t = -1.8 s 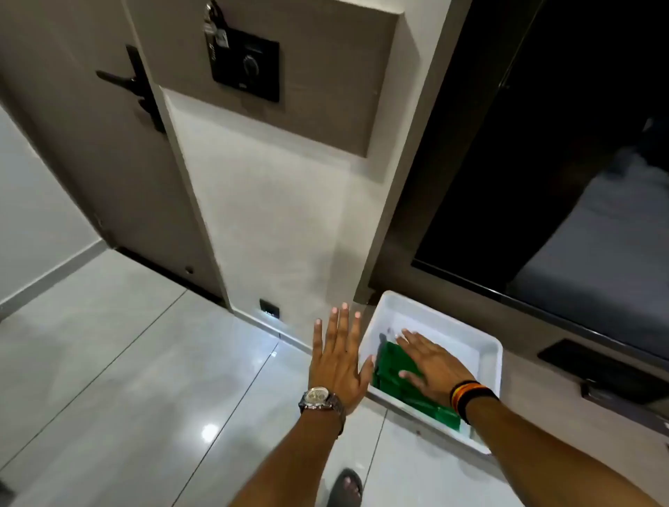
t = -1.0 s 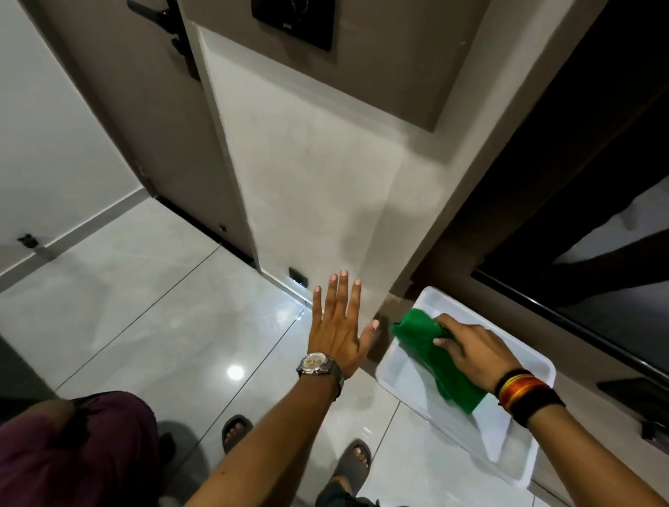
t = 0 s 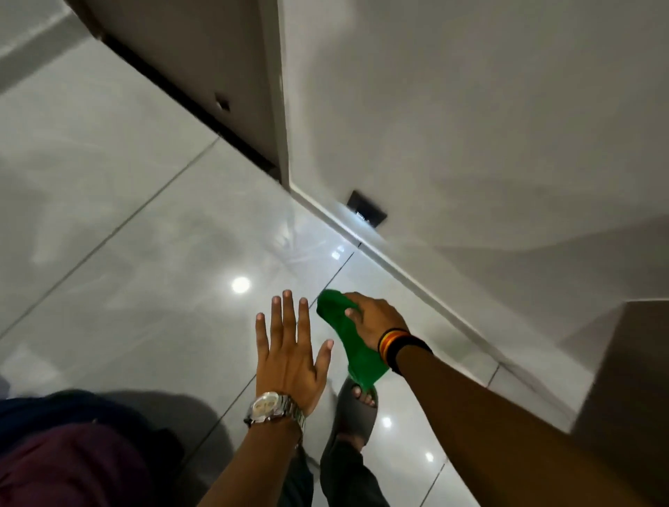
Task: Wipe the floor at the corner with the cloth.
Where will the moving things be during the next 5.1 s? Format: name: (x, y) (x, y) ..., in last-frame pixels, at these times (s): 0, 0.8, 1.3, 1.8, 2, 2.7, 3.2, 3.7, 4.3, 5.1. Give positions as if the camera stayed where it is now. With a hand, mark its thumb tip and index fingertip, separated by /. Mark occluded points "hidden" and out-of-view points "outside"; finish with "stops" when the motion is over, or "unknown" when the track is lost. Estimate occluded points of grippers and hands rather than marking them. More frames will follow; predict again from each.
green cloth: (351, 338) (347, 290) (335, 253) (330, 252) (325, 245) (309, 228) (301, 223) (329, 245) (364, 271) (389, 294)
left hand: (326, 339)/(301, 299) (313, 288)/(298, 266) (307, 274)/(295, 255) (306, 268)/(294, 249) (305, 268)/(293, 248) (303, 268)/(293, 248) (305, 267)/(294, 249) (304, 268)/(294, 249) (305, 272)/(293, 254) (329, 285)/(315, 267)
right hand: (351, 307)/(343, 297) (330, 287)/(338, 265) (319, 255)/(317, 234) (313, 252)/(309, 234) (308, 245)/(303, 226) (295, 224)/(293, 206) (287, 218)/(288, 200) (316, 240)/(316, 223) (351, 269)/(349, 250) (374, 293)/(376, 271)

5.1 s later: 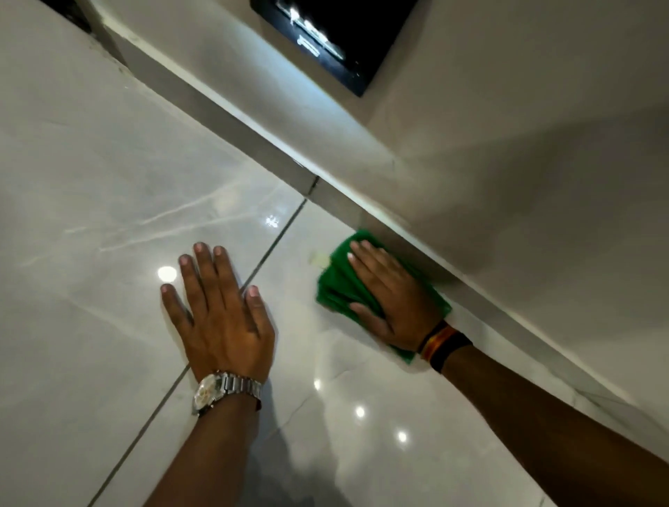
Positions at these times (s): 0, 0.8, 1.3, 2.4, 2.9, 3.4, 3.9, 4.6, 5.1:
green cloth: (380, 295) (328, 253) (329, 250) (332, 295) (362, 254) (355, 218) (342, 231) (284, 212) (407, 297)
left hand: (244, 290)/(206, 250) (243, 290)/(206, 249) (239, 295)/(209, 250) (214, 299)/(199, 248) stops
right hand: (348, 296)/(349, 248) (302, 247)/(295, 207) (305, 244)/(292, 205) (353, 255)/(347, 230) (340, 263)/(305, 237) (321, 230)/(303, 208) (319, 246)/(294, 216) (261, 214)/(249, 180) (385, 311)/(380, 267)

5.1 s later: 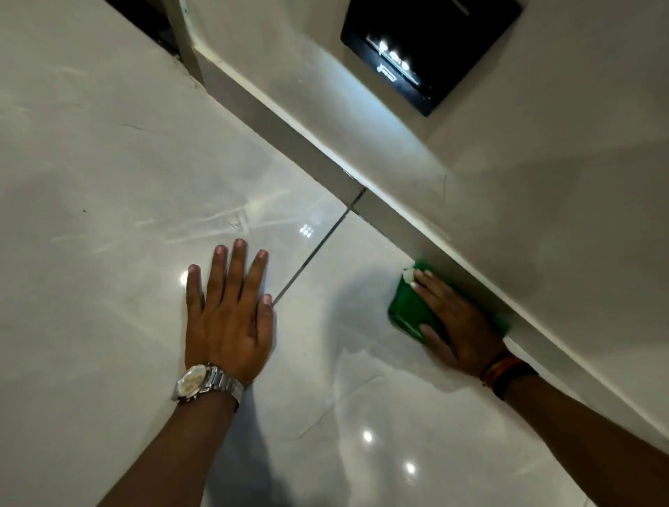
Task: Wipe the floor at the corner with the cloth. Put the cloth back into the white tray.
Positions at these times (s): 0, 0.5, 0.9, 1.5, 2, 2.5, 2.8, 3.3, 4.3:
green cloth: (441, 308) (459, 325) (457, 321) (304, 201) (353, 275) (316, 299) (65, 351) hidden hidden
left hand: (260, 295)/(253, 246) (265, 307)/(253, 260) (262, 312)/(250, 264) (259, 311)/(249, 264) (262, 313)/(252, 269) (124, 389)/(121, 320) unknown
right hand: (418, 321)/(414, 278) (429, 336)/(428, 291) (431, 328)/(429, 291) (275, 204)/(276, 171) (327, 270)/(340, 239) (312, 318)/(303, 270) (79, 421)/(41, 292) unknown

